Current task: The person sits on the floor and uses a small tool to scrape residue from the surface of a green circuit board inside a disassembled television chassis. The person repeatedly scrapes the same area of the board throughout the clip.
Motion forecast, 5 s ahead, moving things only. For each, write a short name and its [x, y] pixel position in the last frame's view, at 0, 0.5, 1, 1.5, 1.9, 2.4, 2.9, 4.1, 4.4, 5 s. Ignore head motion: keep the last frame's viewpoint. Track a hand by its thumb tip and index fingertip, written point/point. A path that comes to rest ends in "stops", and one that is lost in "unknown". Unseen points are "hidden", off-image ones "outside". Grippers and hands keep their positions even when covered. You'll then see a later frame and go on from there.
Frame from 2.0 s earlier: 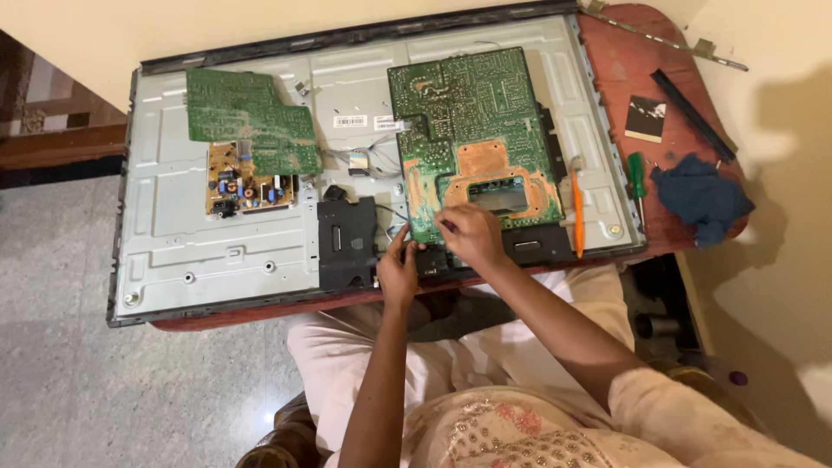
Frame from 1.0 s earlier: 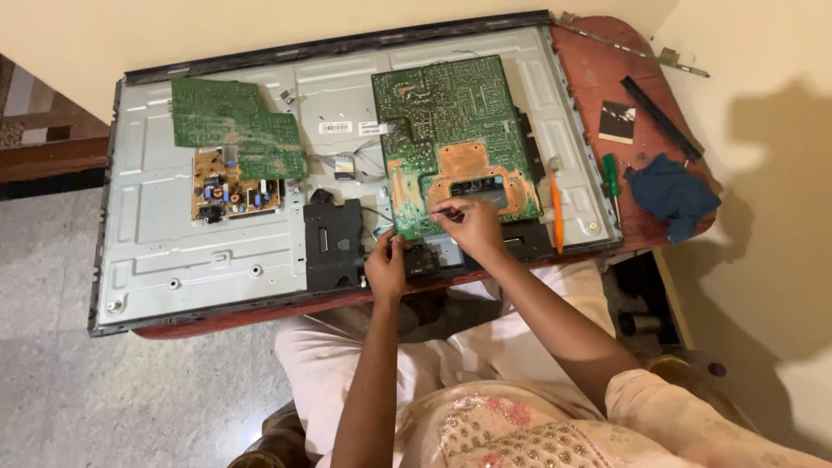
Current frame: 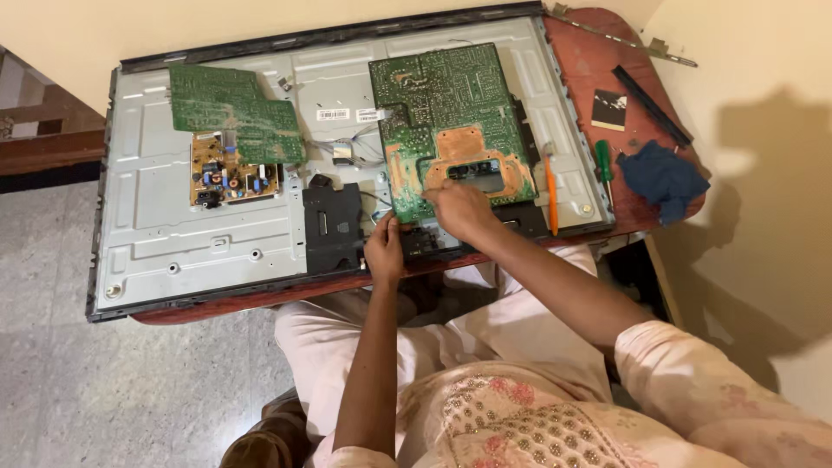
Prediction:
small red-handled scraper tool: [426, 196] [423, 208] [428, 216] [425, 207] [425, 212] [420, 196] [418, 189] hidden hidden hidden
right hand: [440, 206]/[424, 198] [439, 218]/[421, 207] [447, 224]/[424, 212] [443, 217]/[425, 210] [445, 220]/[427, 213] [435, 201]/[416, 193] stops

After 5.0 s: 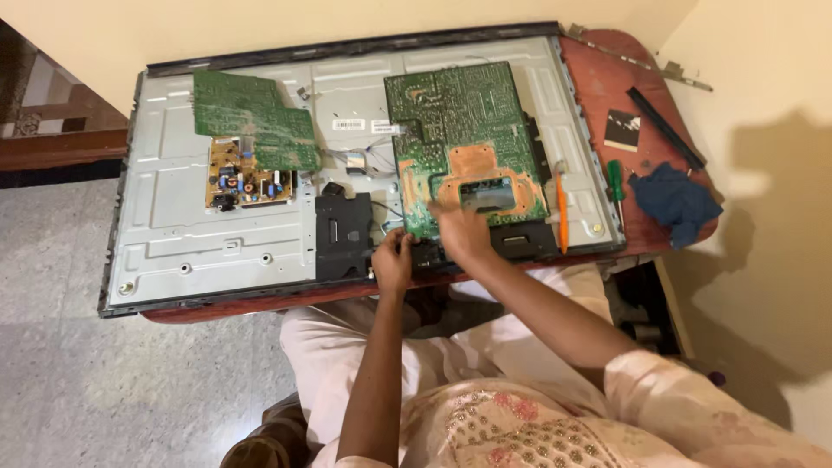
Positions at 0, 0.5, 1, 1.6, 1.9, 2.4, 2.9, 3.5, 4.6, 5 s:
orange toothbrush: [562, 211] [562, 211] [562, 211] [577, 190] [470, 219] [425, 243] [458, 200] [415, 230] [422, 231] [448, 218]
right hand: [448, 219]/[432, 205] [451, 226]/[430, 211] [523, 194]/[523, 192] [579, 210]/[578, 198] [470, 237]/[471, 227] [450, 260]/[442, 241] [456, 226]/[454, 213] [440, 234]/[431, 218] [450, 235]/[443, 219] [470, 231]/[463, 211]

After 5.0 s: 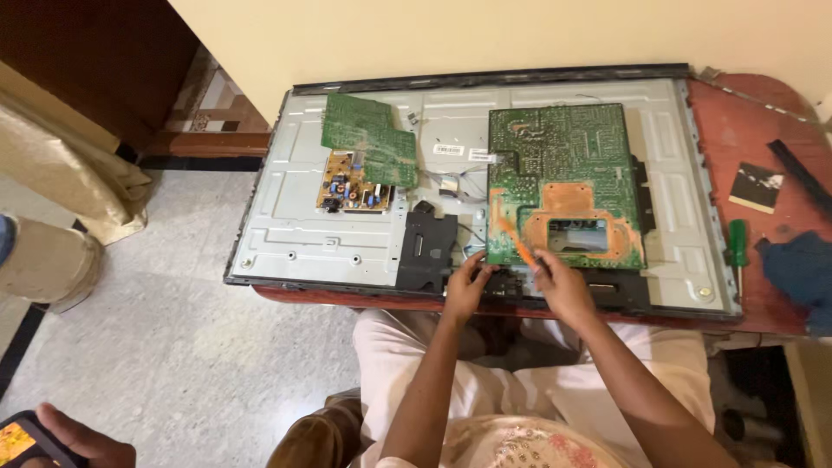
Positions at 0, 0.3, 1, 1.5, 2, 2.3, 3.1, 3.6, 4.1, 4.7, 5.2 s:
orange toothbrush: [523, 248] [533, 241] [595, 231] [655, 261] stops
small red-handled scraper tool: hidden hidden hidden [669, 255] [502, 256] stops
right hand: [545, 265]/[540, 244] [549, 260]/[551, 243] [595, 254]/[591, 236] [673, 267]/[676, 256] [529, 276]/[508, 257] [516, 268]/[501, 260] [523, 278]/[502, 258] [530, 273]/[506, 255] [525, 270]/[504, 254] [532, 269]/[504, 254] [525, 272]/[504, 253]

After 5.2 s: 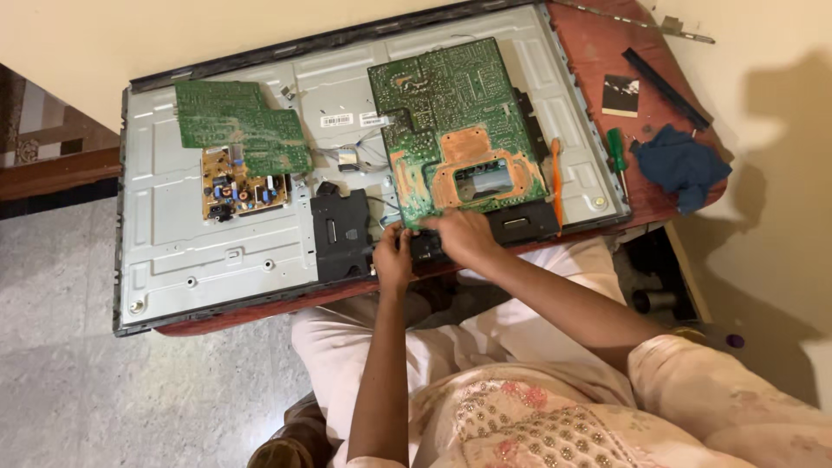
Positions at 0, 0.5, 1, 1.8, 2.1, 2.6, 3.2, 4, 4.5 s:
small red-handled scraper tool: [424, 222] [428, 217] [422, 222] [438, 205] [431, 218] [440, 206] [425, 223] [436, 206] [440, 204]
right hand: [448, 230]/[423, 217] [453, 224]/[427, 217] [449, 224]/[424, 217] [449, 220]/[430, 210] [453, 226]/[431, 219] [455, 216]/[435, 208] [452, 234]/[425, 223] [447, 220]/[431, 207] [454, 212]/[451, 209]

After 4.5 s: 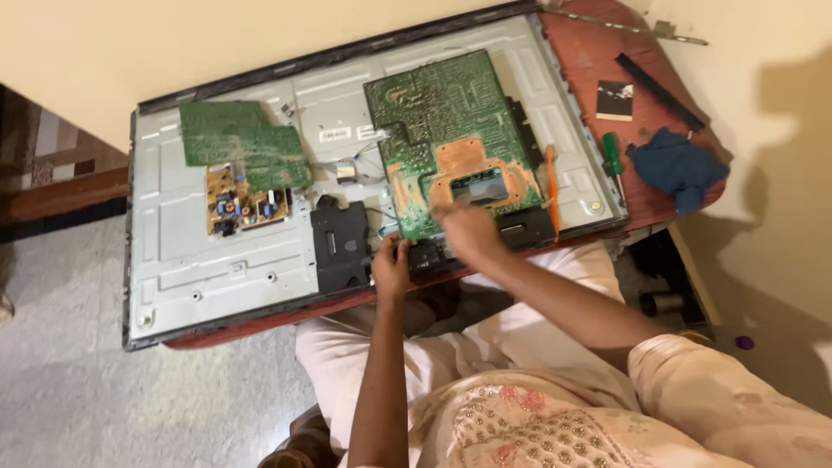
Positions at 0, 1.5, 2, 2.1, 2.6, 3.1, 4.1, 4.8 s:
small red-handled scraper tool: [435, 212] [431, 217] [426, 213] [419, 223] stops
right hand: [449, 220]/[447, 217] [445, 232]/[425, 219] [447, 226]/[423, 214] [444, 230]/[418, 219] stops

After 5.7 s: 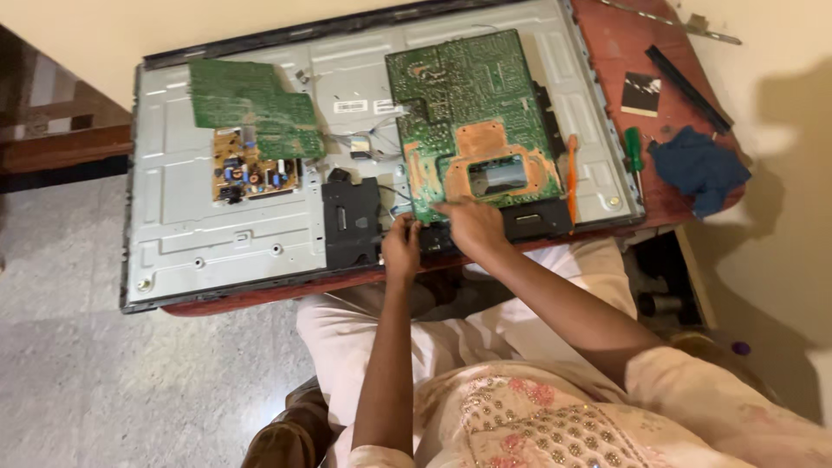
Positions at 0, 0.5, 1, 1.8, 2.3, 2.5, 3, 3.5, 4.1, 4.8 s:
right hand: [460, 217]/[438, 208] [456, 216]/[434, 206] [446, 210]/[431, 205] [455, 212]/[435, 205] [451, 211]/[437, 207] [441, 206]/[429, 202] [445, 208]/[432, 203] [444, 207]/[426, 199] [446, 211]/[422, 205] [450, 215]/[424, 205]

